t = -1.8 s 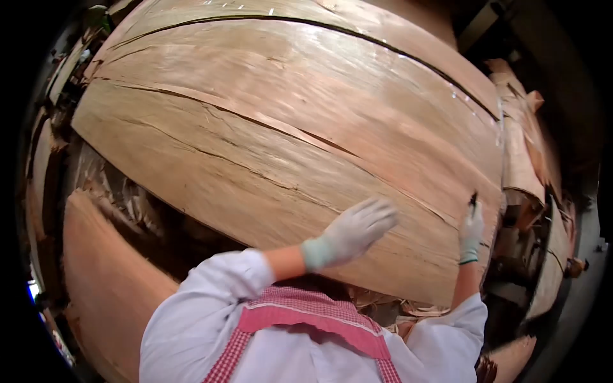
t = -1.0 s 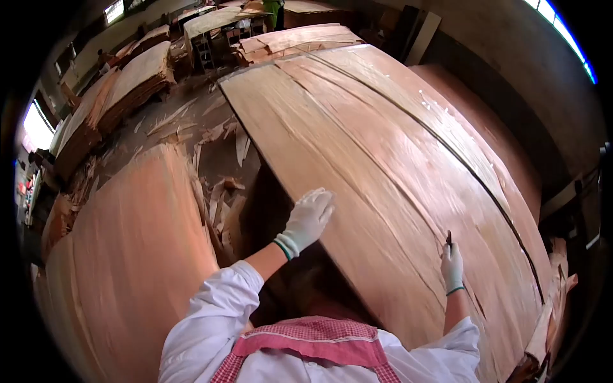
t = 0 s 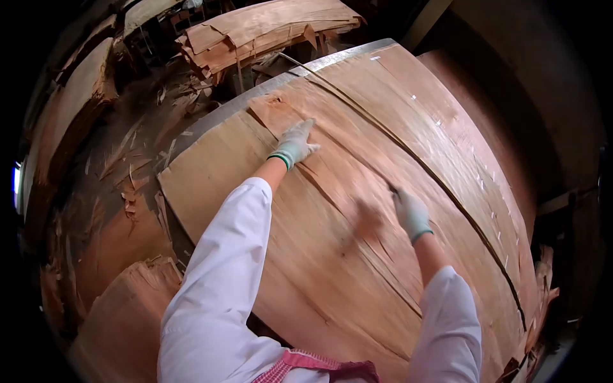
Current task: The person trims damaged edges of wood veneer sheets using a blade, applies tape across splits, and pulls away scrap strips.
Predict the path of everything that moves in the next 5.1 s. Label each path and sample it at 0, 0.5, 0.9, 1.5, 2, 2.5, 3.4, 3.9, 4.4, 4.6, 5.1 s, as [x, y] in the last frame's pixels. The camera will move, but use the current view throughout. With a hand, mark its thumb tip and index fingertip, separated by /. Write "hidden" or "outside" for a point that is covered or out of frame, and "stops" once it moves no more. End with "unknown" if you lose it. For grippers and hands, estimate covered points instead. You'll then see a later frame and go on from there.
black trimming knife: [394, 190] [323, 142] [402, 192] [464, 276] [490, 325] [497, 347] [500, 362] [501, 380] [504, 363] [511, 362] outside
long tapered veneer strip: hidden hidden hidden hidden hidden hidden [484, 347] [484, 347] [485, 344] [485, 344] [500, 341]
left hand: [318, 145]/[310, 119] [314, 148]/[314, 125] [363, 173]/[367, 156] [447, 261]/[452, 249] [476, 304]/[483, 296] [485, 322]/[489, 314] [498, 363]/[502, 358] [498, 363]/[502, 358] [498, 365]/[499, 364] [499, 365]/[499, 364] [507, 369]/[510, 367]
right hand: [393, 195]/[398, 195] [330, 143]/[332, 142] [402, 197]/[404, 197] [465, 278]/[463, 275] [490, 327]/[488, 326] [497, 348]/[496, 347] [501, 363]/[500, 362] [501, 379]/[501, 378] [502, 366]/[503, 364] [509, 364]/[511, 362] outside

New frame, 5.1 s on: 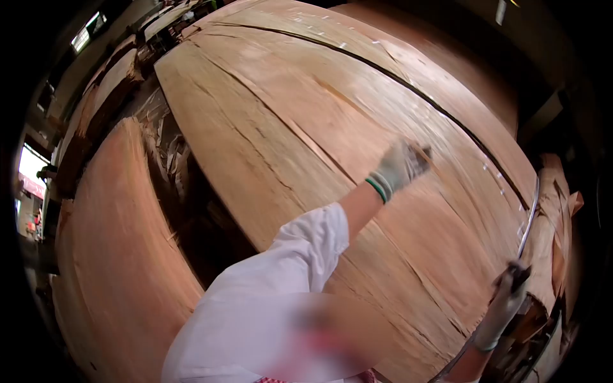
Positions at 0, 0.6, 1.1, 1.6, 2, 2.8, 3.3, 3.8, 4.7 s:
black trimming knife: [517, 276] [228, 186] [233, 99] [257, 55] [244, 35] [197, 6] outside [188, 0] [93, 229]
long tapered veneer strip: [414, 149] [117, 93] [229, 83] [246, 70] [246, 70] [212, 10] outside outside [191, 122]
narrow curled veneer strip: hidden hidden hidden hidden hidden hidden hidden [238, 81] [216, 78]
left hand: [406, 140]/[421, 143] [91, 67]/[99, 64] [152, 114]/[157, 115] [183, 74]/[182, 75] [203, 44]/[205, 44] [211, 42]/[210, 40] [211, 42]/[211, 40] [189, 58]/[190, 58] [128, 98]/[132, 97]
right hand: [510, 272]/[509, 264] [221, 192]/[227, 181] [227, 99]/[229, 107] [250, 55]/[257, 56] [240, 36]/[245, 38] [195, 8]/[197, 7] outside outside [82, 220]/[94, 218]

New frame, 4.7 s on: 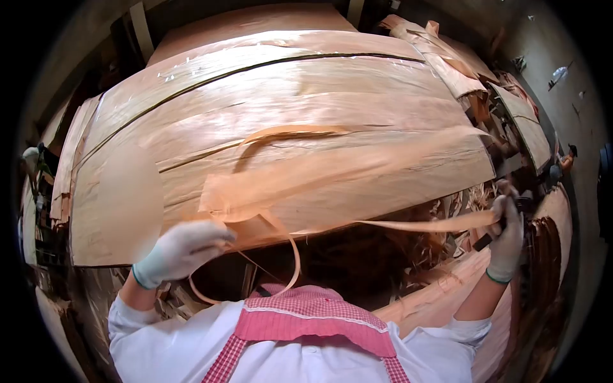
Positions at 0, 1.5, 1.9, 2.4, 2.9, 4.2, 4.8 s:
black trimming knife: [493, 230] [517, 111] [506, 140] [485, 131] [491, 144] [392, 124] [344, 129]
long tapered veneer strip: [335, 169] [398, 161] [396, 182] [385, 170] [407, 184] [349, 146] [339, 159]
narrow curled veneer strip: [273, 132] [222, 179] stops
left hand: [221, 253]/[230, 239] [339, 174]/[340, 151] [329, 172]/[328, 169] [361, 156]/[358, 148] [347, 185]/[345, 183] [337, 125]/[332, 122] [327, 127]/[319, 120]
right hand: [509, 202]/[501, 191] [512, 116]/[505, 111] [506, 143]/[507, 143] [484, 135]/[486, 135] [490, 149]/[490, 148] [393, 126]/[394, 127] [352, 130]/[352, 130]

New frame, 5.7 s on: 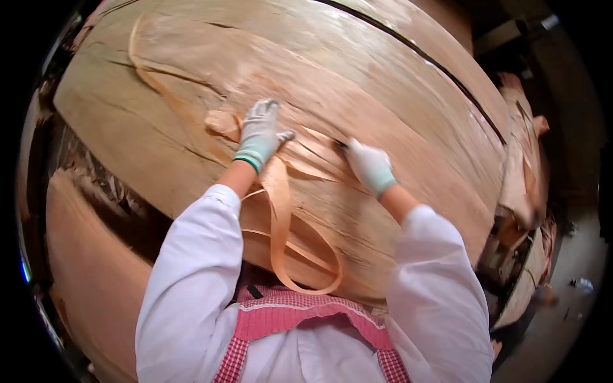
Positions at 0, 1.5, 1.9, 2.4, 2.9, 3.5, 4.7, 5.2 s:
black trimming knife: [343, 146] [351, 313] [326, 234] [245, 211] [330, 306] [342, 360] [338, 343] [348, 364]
long tapered veneer strip: [302, 158] [286, 257] [183, 232] [154, 260] hidden hidden hidden hidden
narrow curled veneer strip: [170, 100] hidden [209, 97] [106, 119] hidden hidden hidden hidden
left hand: [289, 131]/[275, 102] [234, 148]/[244, 136] [153, 272]/[156, 274] [113, 227]/[109, 219] [278, 269]/[284, 260] [370, 301]/[379, 293] [363, 290]/[374, 284] [358, 279]/[368, 268]
right hand: [351, 151]/[354, 150] [339, 316]/[344, 311] [310, 242]/[323, 225] [236, 222]/[246, 212] [327, 311]/[328, 307] [343, 360]/[335, 360] [341, 341]/[334, 342] [350, 361]/[342, 361]

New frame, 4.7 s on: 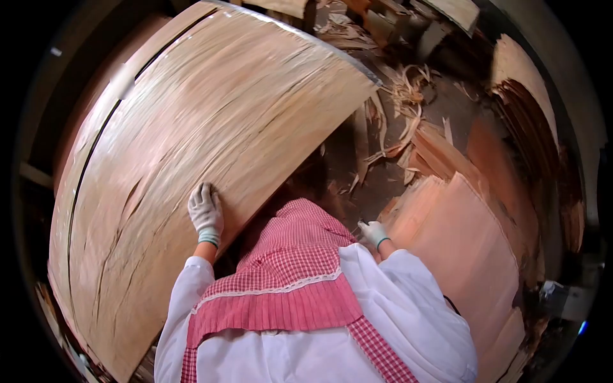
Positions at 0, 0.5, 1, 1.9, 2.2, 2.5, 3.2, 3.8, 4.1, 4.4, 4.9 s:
black trimming knife: [364, 226] [410, 220] [448, 153] [387, 42] [365, 16] outside outside outside outside outside outside
long white tape strip: hidden hidden hidden hidden hidden [282, 19] outside outside outside outside outside
left hand: [215, 195]/[207, 183] [213, 195]/[205, 183] [277, 103]/[270, 91] [341, 24]/[337, 24] [288, 17]/[280, 21] [282, 15]/[279, 21] outside outside outside outside outside
right hand: [358, 222]/[364, 230] [404, 217]/[403, 227] [446, 146]/[445, 154] [431, 66]/[433, 70] [397, 39]/[401, 43] outside/[346, 1] outside outside outside outside outside

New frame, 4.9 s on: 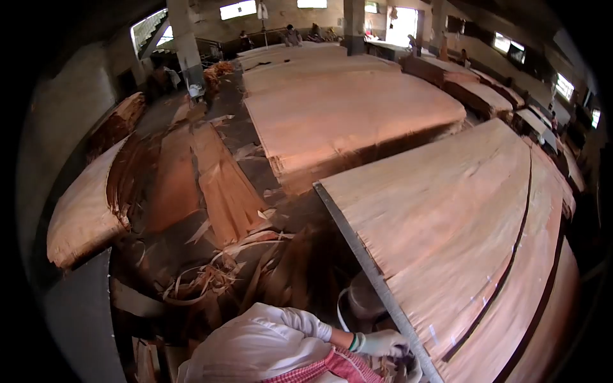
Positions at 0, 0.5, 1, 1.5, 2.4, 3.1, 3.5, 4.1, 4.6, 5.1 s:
black trimming knife: outside outside [397, 346] [390, 333] [371, 299] [382, 254] [421, 259] [409, 290] [435, 268] [439, 211]
long white tape strip: [400, 352] [398, 365] [388, 342] [289, 233] [355, 279] [374, 237] [410, 246] [403, 276] [416, 268] [412, 260]
left hand: [403, 354]/[404, 349] [383, 331]/[383, 331] [394, 329]/[390, 328] [220, 163]/[216, 166] [350, 259]/[350, 252] [372, 211]/[371, 206] [383, 233]/[385, 224] [395, 269]/[405, 264] [423, 256]/[430, 246] [418, 213]/[417, 195]
right hand: [405, 358]/[405, 355] outside [397, 339]/[399, 339] [389, 337]/[391, 334] [365, 293]/[365, 292] [375, 242]/[374, 244] [412, 248]/[411, 252] [406, 277]/[405, 280] [432, 252]/[431, 255] [434, 210]/[435, 212]

